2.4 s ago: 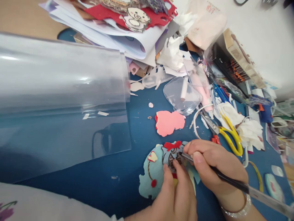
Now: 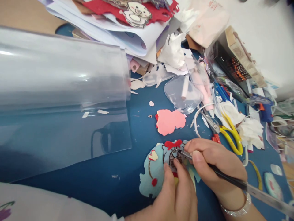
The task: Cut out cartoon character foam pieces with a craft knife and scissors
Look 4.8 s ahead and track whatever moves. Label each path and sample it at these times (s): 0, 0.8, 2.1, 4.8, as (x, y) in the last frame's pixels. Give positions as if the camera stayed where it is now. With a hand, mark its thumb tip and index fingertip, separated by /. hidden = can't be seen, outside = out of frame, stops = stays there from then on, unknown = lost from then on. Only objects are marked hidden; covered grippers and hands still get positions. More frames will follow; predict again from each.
black pen with clear barrel: (239, 184) (237, 184) (239, 184) outside
right hand: (192, 149)/(195, 169) (192, 151)/(194, 170) (194, 149)/(194, 167) (278, 131)/(262, 124)

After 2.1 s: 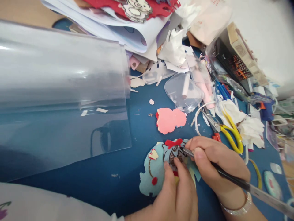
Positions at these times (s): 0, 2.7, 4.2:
black pen with clear barrel: (241, 184) outside (245, 192)
right hand: (195, 148)/(195, 166) (282, 130)/(265, 123) (193, 148)/(197, 171)

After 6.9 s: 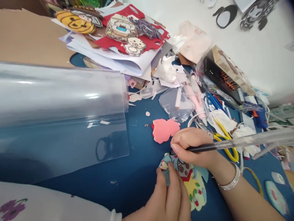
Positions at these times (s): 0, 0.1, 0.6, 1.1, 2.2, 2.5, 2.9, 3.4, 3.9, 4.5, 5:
black pen with clear barrel: (232, 143) (231, 143) (228, 143) (231, 138) outside outside outside outside outside (293, 211) (277, 220)
right hand: (172, 144)/(193, 154) (172, 144)/(194, 155) (174, 142)/(195, 156) (175, 141)/(192, 155) (271, 183)/(254, 170) (274, 184)/(255, 168) (273, 180)/(249, 162) (270, 179)/(246, 161) (254, 173)/(234, 161) (222, 170)/(224, 174) (206, 172)/(226, 201)

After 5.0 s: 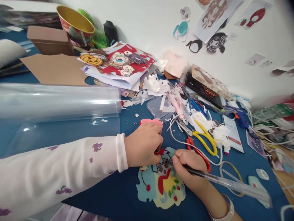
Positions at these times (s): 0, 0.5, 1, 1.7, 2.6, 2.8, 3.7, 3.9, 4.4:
black pen with clear barrel: (217, 180) (217, 180) (214, 179) (205, 186) (205, 184) (204, 184) (206, 183) stops
right hand: (176, 155)/(188, 174) (175, 154)/(182, 174) (176, 155)/(184, 173) (170, 163)/(173, 180) (176, 160)/(179, 177) (176, 161)/(180, 179) (176, 159)/(179, 176) (177, 158)/(176, 172) (176, 158)/(179, 177)

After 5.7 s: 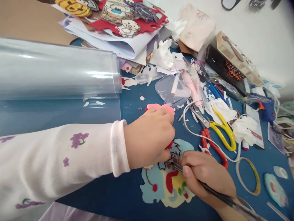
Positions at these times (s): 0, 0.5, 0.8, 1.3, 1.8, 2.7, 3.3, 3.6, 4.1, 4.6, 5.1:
blue-haired cartoon character foam cutout: (170, 176) (170, 176) (170, 176) (170, 176) (169, 159) (223, 132) (215, 131) (211, 128) (212, 117) (206, 111) (204, 109)
black pen with clear barrel: (223, 198) (226, 197) (291, 187) (261, 193) (271, 197) (265, 179) (254, 172) (238, 170) (249, 162) (240, 152) (241, 151)
left hand: (166, 148)/(159, 146) (165, 147)/(159, 146) (171, 137)/(165, 137) (170, 137)/(171, 131) (173, 135)/(174, 131) (196, 106)/(192, 106) (190, 108)/(187, 106) (189, 107)/(186, 104) (186, 107)/(183, 103) (187, 105)/(184, 101) (186, 104)/(183, 100)
right hand: (183, 163)/(186, 181) (186, 162)/(189, 180) (234, 146)/(240, 159) (193, 152)/(201, 166) (205, 150)/(206, 167) (272, 136)/(248, 128) (255, 136)/(236, 125) (248, 132)/(233, 125) (256, 127)/(243, 119) (234, 118)/(223, 113) (232, 119)/(220, 114)

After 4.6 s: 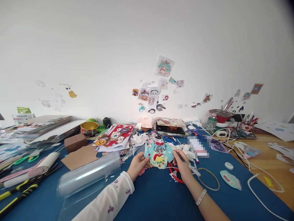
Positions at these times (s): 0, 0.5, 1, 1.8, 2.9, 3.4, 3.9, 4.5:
blue-haired cartoon character foam cutout: (159, 154) (159, 154) (157, 159) (152, 134) (148, 137) (148, 137) (148, 137) (150, 133)
black pen with clear barrel: (189, 166) (188, 164) (186, 160) (171, 139) hidden hidden (177, 139) (181, 139)
left hand: (150, 156)/(151, 154) (150, 156)/(151, 154) (148, 154)/(149, 150) (142, 151)/(139, 145) (176, 151)/(169, 136) (193, 169)/(185, 145) (190, 165)/(192, 155) (151, 139)/(148, 136)
right hand: (173, 151)/(171, 150) (172, 151)/(171, 152) (172, 151)/(170, 151) (165, 133)/(165, 131) (161, 145)/(153, 142) unknown

